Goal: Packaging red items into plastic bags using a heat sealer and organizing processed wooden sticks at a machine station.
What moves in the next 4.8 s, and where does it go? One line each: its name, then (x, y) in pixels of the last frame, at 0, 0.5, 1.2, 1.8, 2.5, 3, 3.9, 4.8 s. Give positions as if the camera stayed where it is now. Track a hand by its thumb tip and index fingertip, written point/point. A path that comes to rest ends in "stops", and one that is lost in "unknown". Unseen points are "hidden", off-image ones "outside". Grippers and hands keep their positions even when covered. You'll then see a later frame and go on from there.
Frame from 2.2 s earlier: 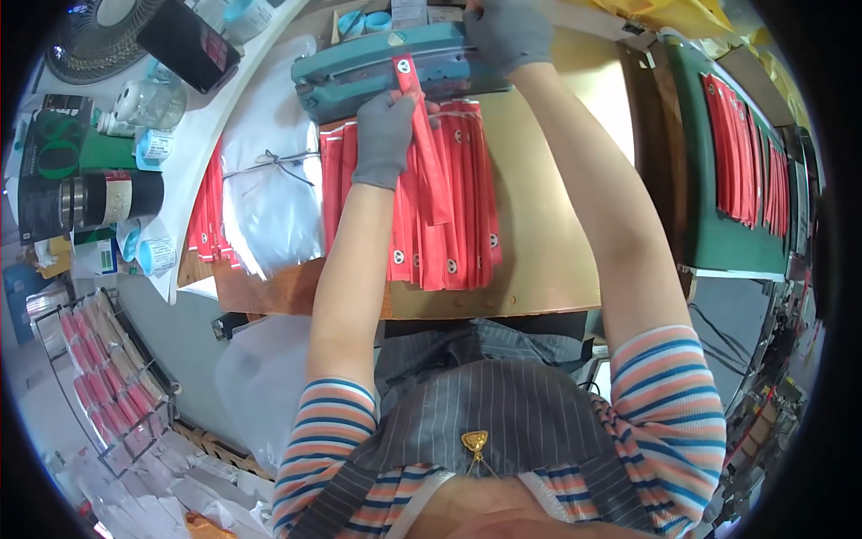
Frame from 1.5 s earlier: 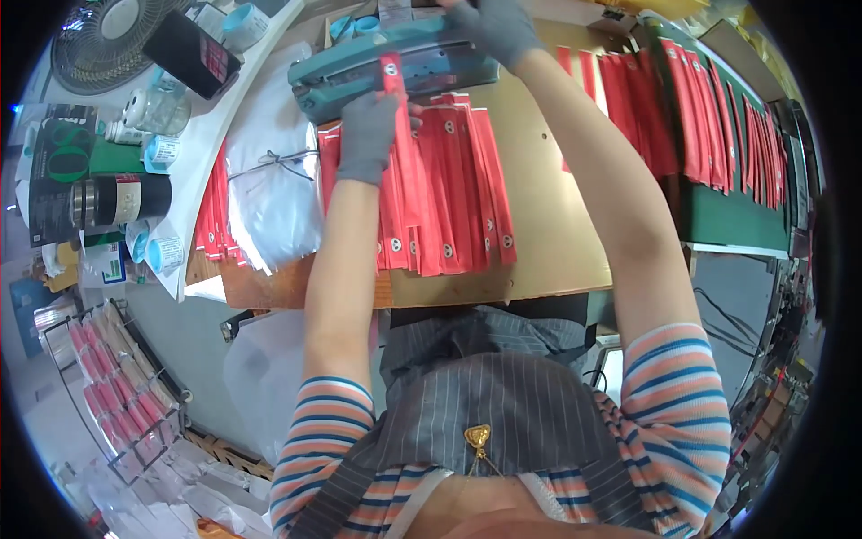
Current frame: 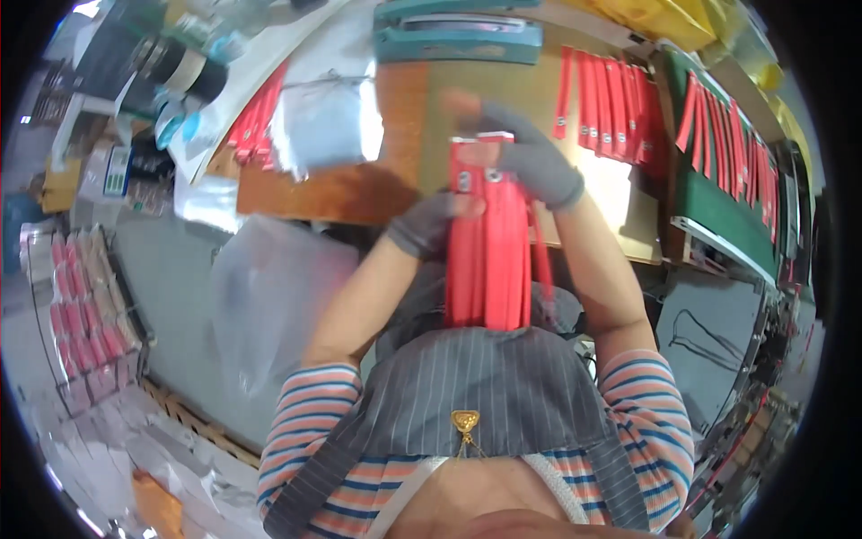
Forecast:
bundle of red chopstick packets: (488, 236) (494, 256) (525, 274) (549, 236) (538, 111) (485, 115) (457, 101) (416, 115)
bundle of red chopstick packets: (613, 108) (613, 108) (613, 108) (613, 108) (613, 108) (613, 108) (613, 108) (594, 109)
clear plastic bag: hidden (331, 121) (534, 134) (548, 227) (542, 98) (486, 102) (458, 92) (416, 111)
left hand: (476, 209)/(497, 178) (326, 125)/(330, 128) (570, 185)/(551, 182) (516, 190)/(507, 181) (552, 26)/(549, 22) (483, 82)/(480, 75) (444, 72)/(440, 66) (580, 59)/(577, 73)
right hand: (474, 154)/(472, 101) (484, 163)/(462, 160) (543, 157)/(523, 136) (576, 204)/(584, 197) (559, 73)/(575, 53) outside (537, 23)/(558, 15) (590, 74)/(583, 89)

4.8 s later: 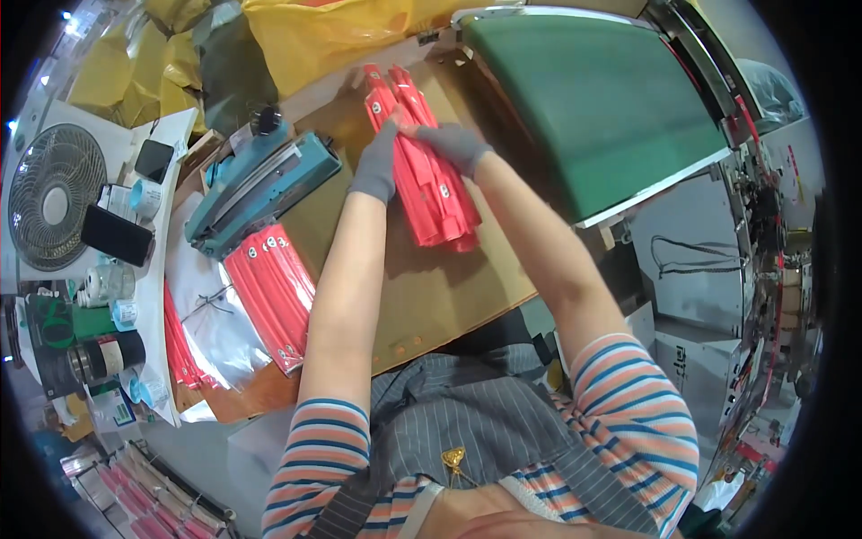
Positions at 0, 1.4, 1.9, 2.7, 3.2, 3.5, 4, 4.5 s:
bundle of red chopstick packets: (426, 168) (377, 266) (379, 258) (388, 251) stops
single red chopstick packet: hidden hidden hidden hidden (344, 264) (338, 233) (317, 227) (314, 232)
left hand: (386, 117)/(400, 125) (361, 215)/(338, 206) (357, 210)/(344, 210) (332, 225)/(319, 225) (355, 233)/(335, 236) (323, 212)/(319, 210) (293, 199)/(301, 204) (290, 197)/(299, 205)
right hand: (401, 131)/(414, 140) (355, 200)/(351, 198) (357, 191)/(365, 178) (382, 159)/(391, 136) (323, 171)/(328, 154) (298, 129)/(308, 110) (278, 114)/(297, 113) (281, 113)/(294, 111)

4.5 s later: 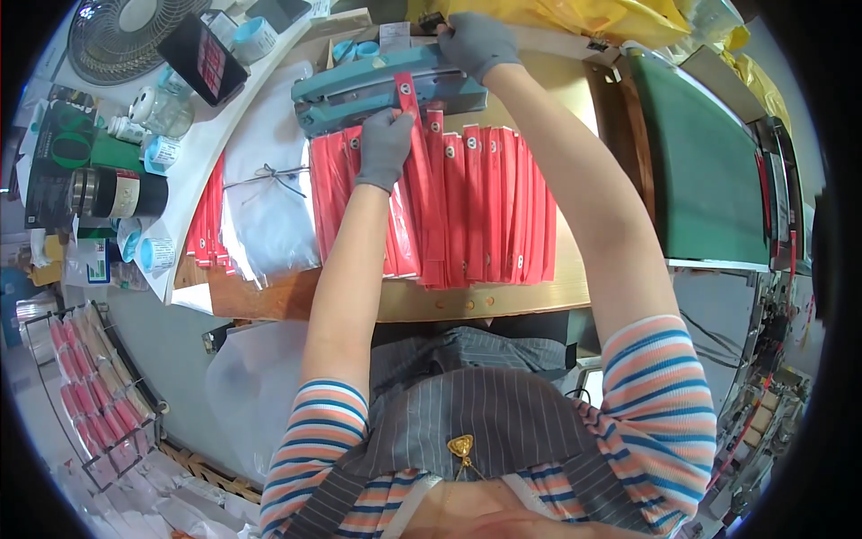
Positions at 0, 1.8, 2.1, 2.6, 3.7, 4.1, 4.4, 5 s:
bundle of red chopstick packets: (488, 205) (473, 176) (484, 239) (471, 356) (505, 356) (518, 341) (574, 232) (528, 273)
clear plastic bag: hidden hidden hidden hidden (506, 232) (517, 333) (579, 250) (538, 255)
left hand: (411, 110)/(414, 123) (483, 187)/(448, 139) (490, 290)/(478, 196) (360, 254)/(351, 238) (496, 318)/(483, 317) (497, 325)/(488, 325) (484, 150)/(459, 149) (531, 220)/(521, 160)
right hand: (446, 29)/(453, 34) (494, 179)/(476, 140) (460, 310)/(486, 176) (465, 275)/(448, 279) (531, 277)/(496, 246) (546, 309)/(554, 302) (658, 176)/(656, 168) (581, 152)/(583, 158)

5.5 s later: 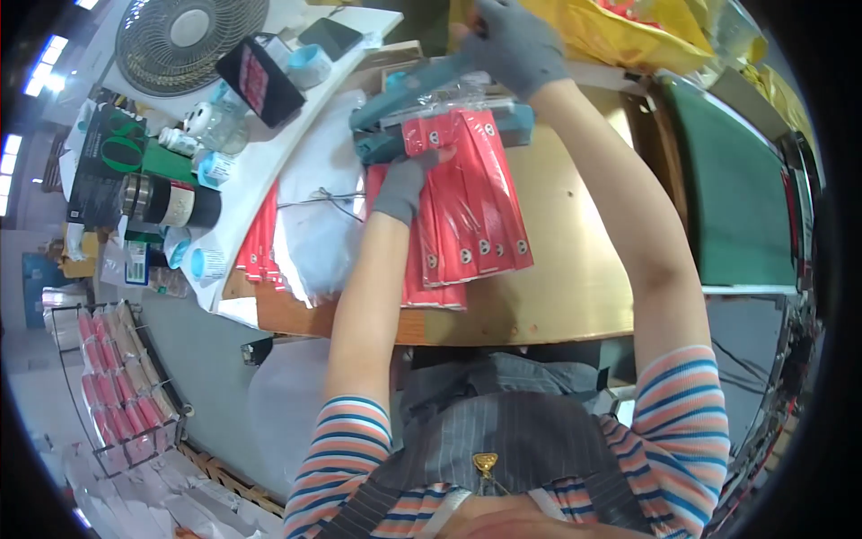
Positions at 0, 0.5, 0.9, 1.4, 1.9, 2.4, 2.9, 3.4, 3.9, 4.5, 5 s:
bundle of red chopstick packets: (424, 276) (424, 276) (424, 276) (439, 266) (286, 419) (343, 399) (314, 407) hidden hidden hidden hidden
bundle of red chopstick packets: (467, 199) (466, 198) (480, 237) (438, 244) (291, 394) (343, 392) (309, 407) hidden hidden hidden hidden
clear plastic bag: (424, 276) (424, 276) (424, 276) (439, 267) (285, 421) (343, 399) (314, 407) hidden hidden hidden hidden
clear plastic bag: (463, 183) (464, 188) (480, 228) (436, 242) (291, 394) (343, 392) (309, 407) hidden hidden hidden hidden
large translucent plastic sack: (290, 398) (290, 398) (290, 398) (290, 398) (290, 398) (318, 420) (299, 425) (306, 434) hidden hidden hidden
left hand: (448, 155)/(440, 150) (444, 152)/(443, 150) (447, 188)/(438, 175) (400, 225)/(401, 220) (273, 424)/(251, 419) (285, 455)/(302, 454) (282, 450)/(297, 454) (397, 341)/(381, 313) (526, 304)/(543, 256) (676, 363)/(659, 343) (779, 278)/(767, 279)
right hand: (466, 32)/(480, 24) (498, 67)/(508, 67) (507, 260)/(503, 228) (457, 244)/(462, 212) (300, 353)/(297, 335) (359, 389)/(349, 384) (320, 363)/(283, 353) (535, 316)/(561, 281) (535, 353)/(572, 299) (693, 491)/(687, 493) (763, 437)/(762, 434)

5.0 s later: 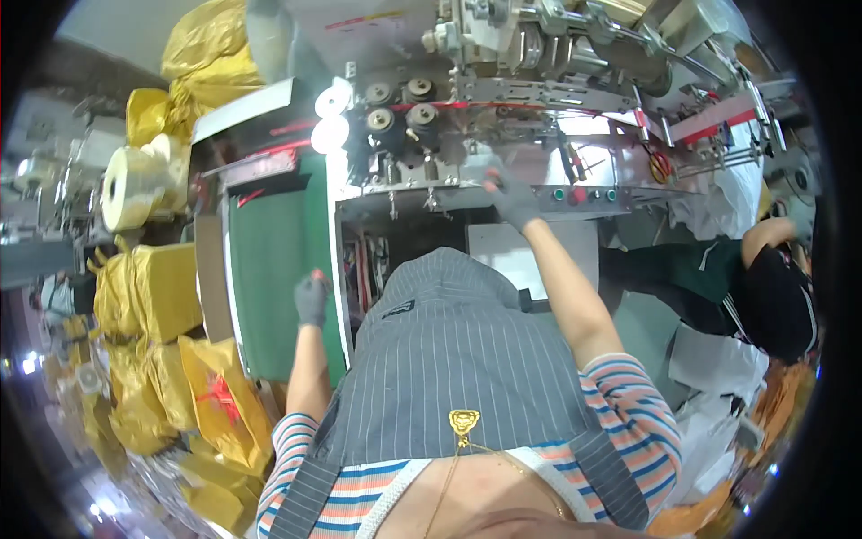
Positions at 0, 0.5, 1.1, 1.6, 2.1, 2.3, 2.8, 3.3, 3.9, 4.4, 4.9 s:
single red chopstick packet: hidden (302, 137) (272, 209) (298, 229) stops
torn red chopstick wrapper: (411, 105) (411, 105) (411, 105) (411, 105) (367, 120) (343, 145) (281, 140) (309, 128) (381, 115) outside outside
pair of wooden chopsticks: hidden hidden hidden hidden (426, 109) (444, 85) hidden hidden hidden hidden hidden
long red and white wrapper strip: (579, 108) (579, 108) (579, 108) (579, 108) (579, 108) (579, 108) (579, 108) (579, 108) (579, 108) (671, 183) (651, 135)
left hand: (320, 269)/(327, 280) (305, 126)/(313, 140) (265, 200)/(261, 213) (363, 118)/(360, 105) (327, 128)/(322, 143) (308, 161)/(316, 167) (282, 183)/(287, 154) (327, 150)/(322, 171) (386, 140)/(378, 160) outside outside
right hand: (488, 185)/(489, 170) (454, 126)/(451, 115) (468, 149)/(469, 151) (469, 138)/(470, 140) (459, 138)/(453, 126) (463, 54)/(450, 60) outside (663, 143)/(670, 142) (612, 182)/(615, 176) (695, 130)/(702, 124) (693, 76)/(701, 91)

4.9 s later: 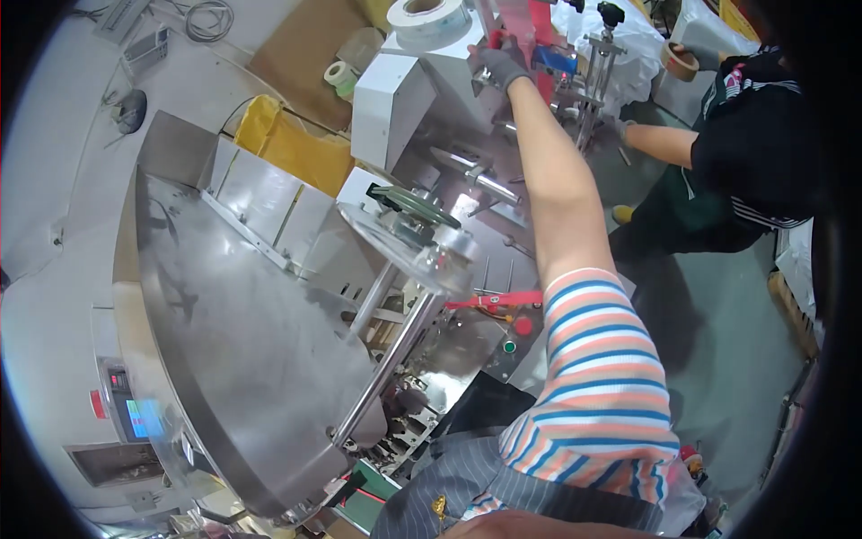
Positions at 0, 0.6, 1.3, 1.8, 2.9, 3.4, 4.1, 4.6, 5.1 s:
torn red chopstick wrapper: outside outside (298, 538) hidden outside outside outside outside hidden
long red and white wrapper strip: (519, 175) (510, 194) (421, 470) (391, 426) (399, 466) outside outside outside outside
left hand: outside (188, 534)/(183, 514) outside/(333, 520) outside outside outside outside outside outside
right hand: (469, 53)/(493, 45) (500, 229)/(509, 214) outside (457, 267)/(455, 275) (135, 464)/(127, 427) outside outside outside/(350, 532) (363, 504)/(362, 491)

